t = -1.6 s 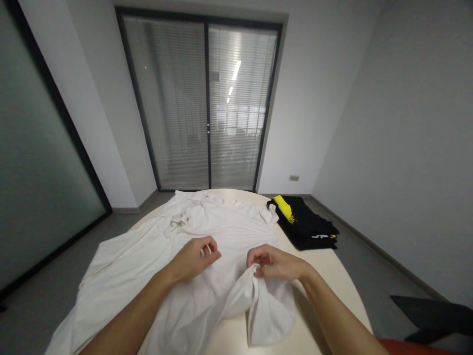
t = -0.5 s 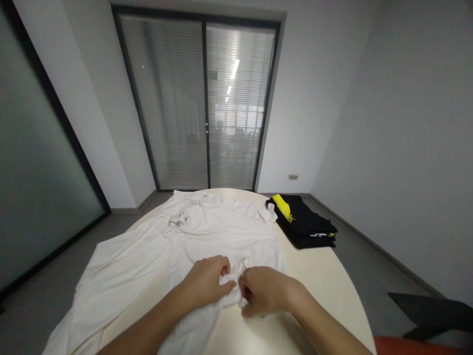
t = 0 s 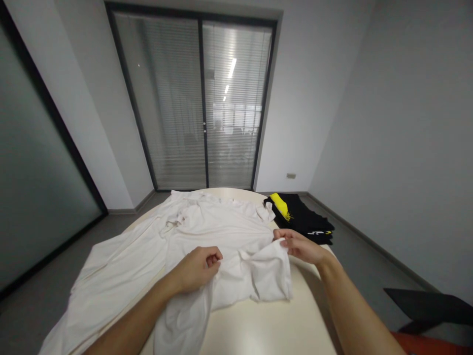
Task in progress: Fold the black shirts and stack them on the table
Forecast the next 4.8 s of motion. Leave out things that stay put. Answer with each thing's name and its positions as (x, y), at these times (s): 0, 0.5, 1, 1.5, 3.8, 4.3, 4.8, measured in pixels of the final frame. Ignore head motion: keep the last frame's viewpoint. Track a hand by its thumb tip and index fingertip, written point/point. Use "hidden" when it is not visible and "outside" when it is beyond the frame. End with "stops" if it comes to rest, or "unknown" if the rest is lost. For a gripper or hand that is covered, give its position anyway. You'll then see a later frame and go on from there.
white T-shirt: (220, 254) (222, 264) (222, 264) (221, 266) (218, 265) (219, 264) (224, 263)
left hand: (220, 264)/(221, 266) outside outside/(255, 295) outside/(267, 299) (160, 221)/(157, 218) (162, 211)/(159, 204) (199, 229)/(192, 217)
right hand: (280, 246)/(285, 245) (304, 242)/(299, 247) (267, 240)/(264, 237) (262, 225)/(262, 224) outside outside (242, 234)/(246, 221)

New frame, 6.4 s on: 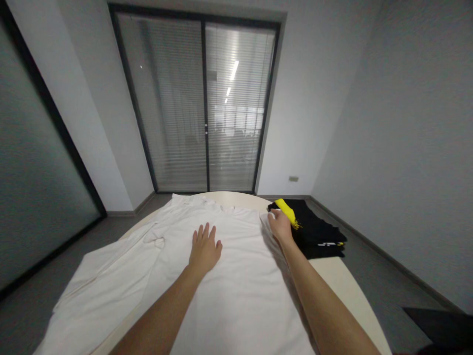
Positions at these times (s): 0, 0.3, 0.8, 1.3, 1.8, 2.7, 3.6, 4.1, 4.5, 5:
right hand: (272, 216)/(271, 210) (277, 222)/(278, 207) (258, 230)/(251, 220) (255, 228)/(254, 225) (264, 226)/(258, 216) (250, 228)/(249, 218) (268, 223)/(261, 219) (269, 225)/(269, 226) (272, 230)/(272, 232) (260, 215)/(258, 211)

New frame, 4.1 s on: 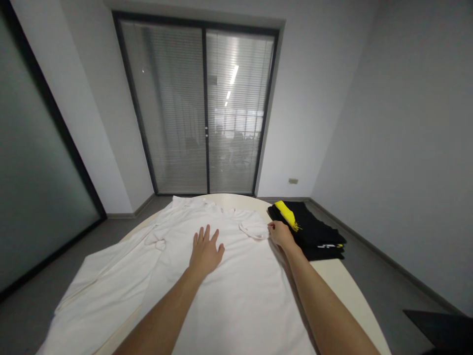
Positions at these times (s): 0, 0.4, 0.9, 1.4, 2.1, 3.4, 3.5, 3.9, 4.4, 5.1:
right hand: (269, 227)/(269, 228) (272, 232)/(272, 233) (260, 217)/(258, 212) (257, 219)/(258, 215) (238, 220)/(250, 215) (241, 231)/(249, 224) stops

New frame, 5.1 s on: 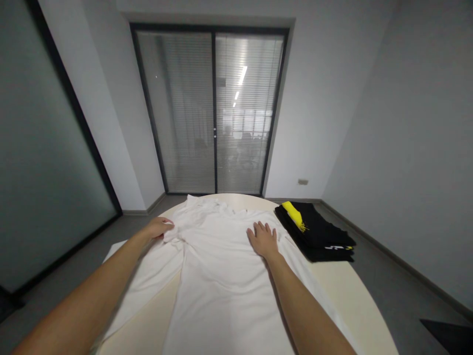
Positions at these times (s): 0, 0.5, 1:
left hand: (177, 226)/(173, 225) (173, 224)/(169, 220) (191, 213)/(191, 198)

